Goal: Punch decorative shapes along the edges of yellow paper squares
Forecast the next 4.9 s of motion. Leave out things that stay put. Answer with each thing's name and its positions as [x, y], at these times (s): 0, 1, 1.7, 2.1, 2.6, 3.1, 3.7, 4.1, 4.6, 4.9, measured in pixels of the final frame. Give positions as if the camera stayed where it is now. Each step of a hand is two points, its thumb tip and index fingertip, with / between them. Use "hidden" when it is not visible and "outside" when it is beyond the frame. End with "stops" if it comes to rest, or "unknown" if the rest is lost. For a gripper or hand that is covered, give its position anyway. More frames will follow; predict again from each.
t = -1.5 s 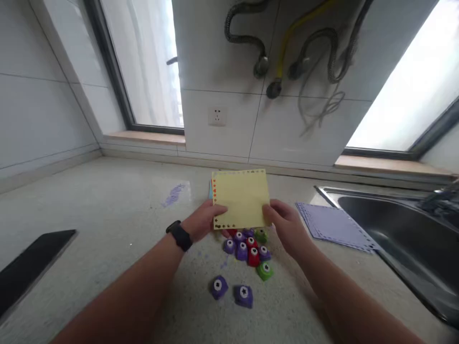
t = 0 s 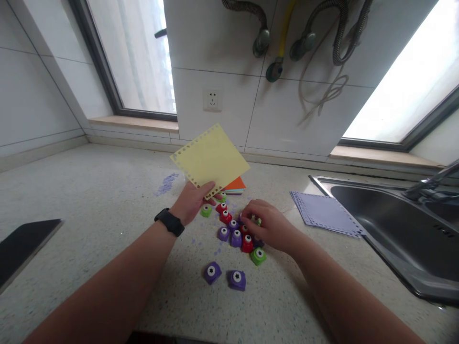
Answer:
yellow paper square: [211, 161] [217, 164] [215, 167] [208, 169] [204, 171] [216, 168] [232, 172] stops
red craft punch: [244, 229] [242, 224] [283, 182] [290, 209] [285, 213] [271, 205] [255, 199] [249, 205] stops
left hand: [217, 183]/[220, 182] [221, 186]/[224, 185] [228, 190]/[226, 189] [229, 192]/[227, 195] [228, 193]/[227, 195] [232, 195]/[229, 196] [235, 199]/[239, 190] [237, 200]/[241, 192] [239, 203]/[241, 193] [240, 204]/[240, 193]
right hand: [244, 219]/[243, 223] [243, 229]/[240, 224] [289, 181]/[290, 181] [266, 219]/[298, 202] [260, 227]/[292, 209] [256, 215]/[271, 200] [253, 198]/[248, 202] [249, 201]/[245, 209] [245, 202]/[241, 208] [245, 201]/[241, 208]

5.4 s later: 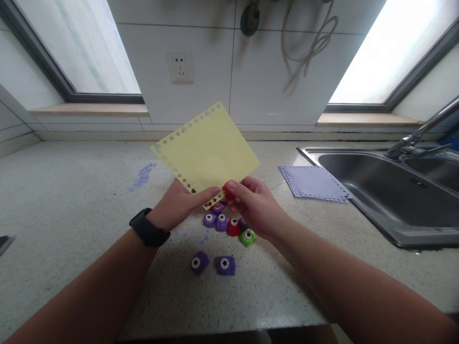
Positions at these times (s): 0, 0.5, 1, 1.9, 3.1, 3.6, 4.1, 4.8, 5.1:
yellow paper square: [207, 153] [207, 152] [209, 149] [203, 149] [204, 154] [204, 153] [201, 151] [200, 152] [195, 152]
right hand: [225, 182]/[227, 192] [225, 182]/[225, 192] [223, 185]/[222, 193] [228, 179]/[224, 182] [227, 178]/[231, 186] [225, 182]/[229, 190] [225, 182]/[228, 186] [233, 176]/[230, 186] [232, 177]/[229, 179]

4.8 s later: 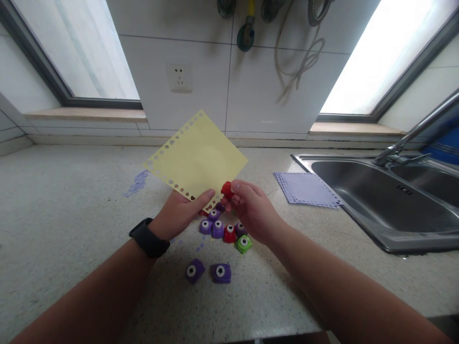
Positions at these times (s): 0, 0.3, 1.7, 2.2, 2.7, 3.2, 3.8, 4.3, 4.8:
left hand: [217, 191]/[220, 182] [216, 190]/[217, 180] [220, 194]/[222, 185] stops
right hand: [229, 183]/[226, 193] [228, 185]/[225, 186] [227, 185]/[228, 191] [226, 188]/[226, 190] [227, 188]/[227, 190] [224, 191]/[226, 194] [225, 188]/[226, 194] stops

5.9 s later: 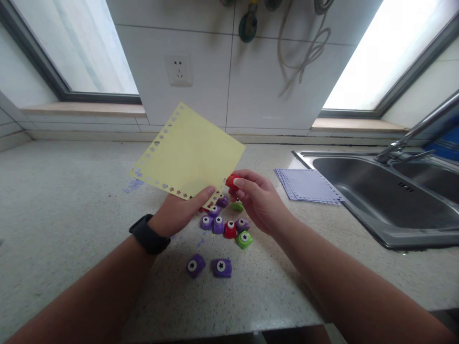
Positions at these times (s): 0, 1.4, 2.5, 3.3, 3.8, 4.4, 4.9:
yellow paper square: [189, 156] [202, 158] [228, 156] stops
red craft punch: [233, 183] [245, 197] stops
left hand: [216, 187]/[217, 175] [211, 185]/[215, 188] [206, 180]/[204, 188] [201, 179]/[200, 186] stops
right hand: [232, 180]/[230, 179] [249, 168]/[241, 181] [251, 165]/[246, 173] stops

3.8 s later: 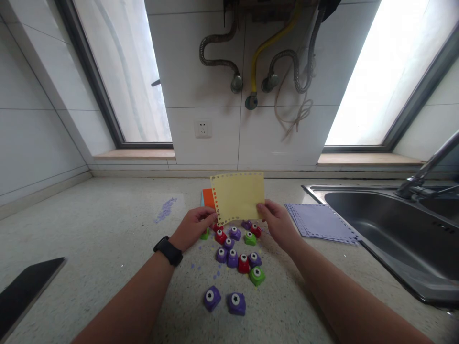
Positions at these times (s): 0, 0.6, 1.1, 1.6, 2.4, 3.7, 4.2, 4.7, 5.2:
yellow paper square: [239, 197] [238, 197] [238, 197] [239, 197] [231, 206] [230, 207] [230, 207] [228, 205] [207, 189]
left hand: [218, 214]/[219, 220] [216, 212]/[217, 217] [217, 212]/[217, 218] [219, 213]/[218, 218] [224, 224]/[228, 225] [224, 224]/[230, 220] [224, 224]/[229, 221] [224, 223]/[228, 219] [211, 205]/[215, 209]
right hand: [258, 205]/[255, 210] [257, 205]/[254, 210] [258, 205]/[255, 210] [257, 205]/[254, 210] [251, 210]/[248, 215] [250, 212]/[246, 216] [249, 212]/[246, 217] [252, 211]/[247, 215] [248, 221]/[246, 225]

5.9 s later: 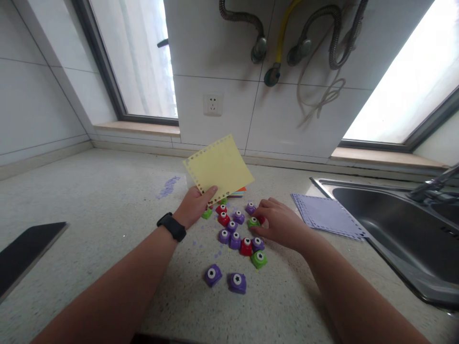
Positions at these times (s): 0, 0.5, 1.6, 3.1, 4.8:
green craft punch: [254, 224] [275, 188] [273, 190] [268, 195] [272, 194]
right hand: [253, 228]/[254, 222] [270, 188]/[276, 188] [272, 190]/[272, 186] [265, 194]/[263, 192] [265, 196]/[265, 191]

